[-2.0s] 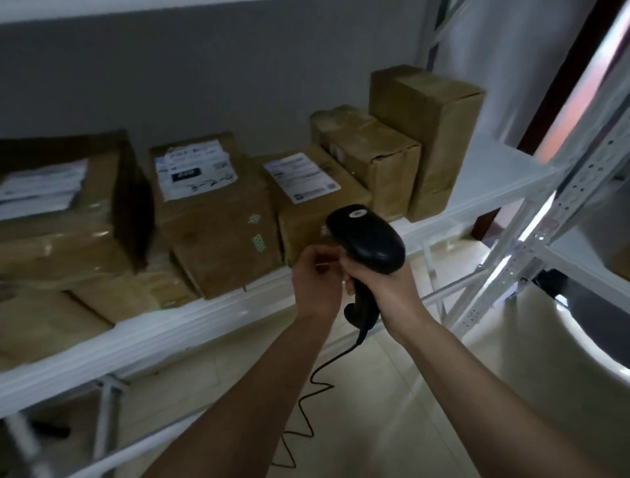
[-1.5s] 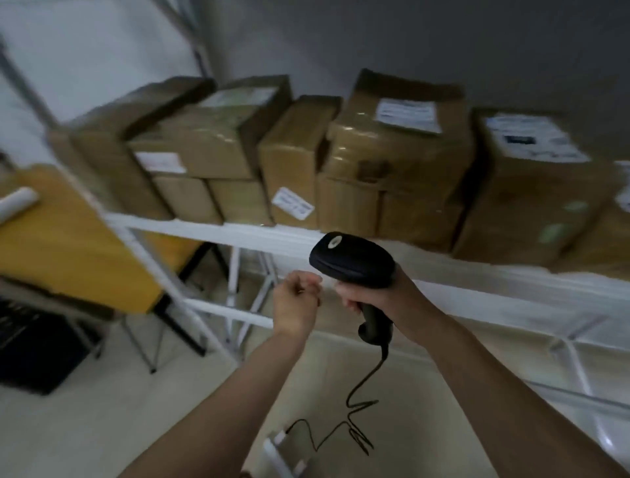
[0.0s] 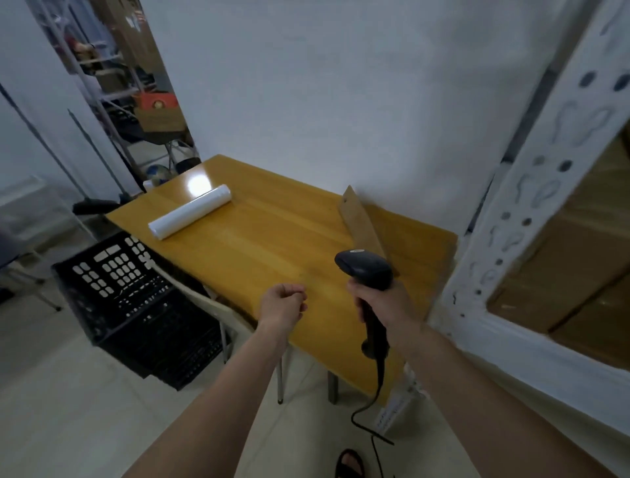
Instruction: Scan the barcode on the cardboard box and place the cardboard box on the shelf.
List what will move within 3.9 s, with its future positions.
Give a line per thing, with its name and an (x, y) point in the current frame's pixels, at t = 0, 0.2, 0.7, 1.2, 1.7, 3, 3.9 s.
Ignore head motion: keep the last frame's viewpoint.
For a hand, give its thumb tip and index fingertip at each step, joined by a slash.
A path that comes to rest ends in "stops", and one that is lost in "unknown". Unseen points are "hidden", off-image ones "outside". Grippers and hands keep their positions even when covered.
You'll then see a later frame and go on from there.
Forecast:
black barcode scanner: (370, 291) (368, 261) (381, 243) (390, 256) (387, 257) (358, 240) (351, 187)
long narrow cardboard box: (362, 227) (362, 227) (362, 227) (358, 220) (353, 222) (343, 236) (334, 198)
left hand: (296, 296)/(304, 291) (311, 263)/(315, 260) (342, 238)/(340, 241) (379, 238)/(364, 241) (351, 249)/(349, 244) (339, 262)/(348, 261) (327, 232)/(335, 220)
right hand: (345, 287)/(352, 295) (345, 254)/(351, 264) (367, 231)/(368, 238) (379, 236)/(388, 249) (376, 240)/(385, 253) (342, 232)/(350, 229) (336, 182)/(335, 192)

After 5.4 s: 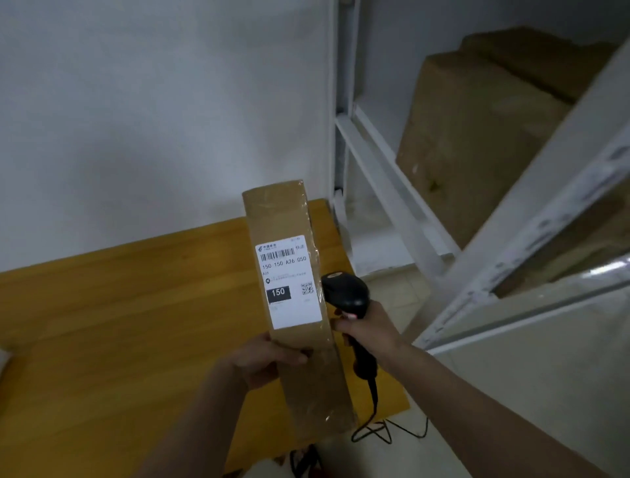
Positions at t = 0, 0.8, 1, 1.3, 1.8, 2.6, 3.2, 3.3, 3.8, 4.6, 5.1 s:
black barcode scanner: (351, 310) outside outside outside outside outside outside outside outside outside outside
long narrow cardboard box: (296, 307) (430, 373) (480, 394) (618, 347) outside outside outside outside outside outside outside
left hand: (306, 365)/(317, 338) outside outside outside outside outside outside outside outside outside outside
right hand: (334, 329)/(337, 325) outside outside outside outside outside outside outside outside outside outside

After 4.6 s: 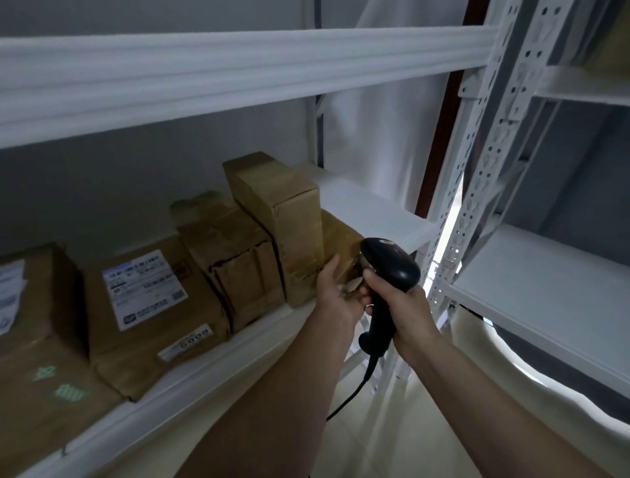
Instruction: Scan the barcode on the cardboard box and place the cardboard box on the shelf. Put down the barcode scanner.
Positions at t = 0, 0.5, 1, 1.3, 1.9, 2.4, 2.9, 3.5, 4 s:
black barcode scanner: (386, 284) (344, 300) outside outside hidden hidden hidden hidden outside
left hand: (346, 253)/(360, 268) (332, 316)/(329, 320) outside outside unknown
right hand: (362, 275)/(365, 276) (323, 315)/(323, 313) outside outside unknown

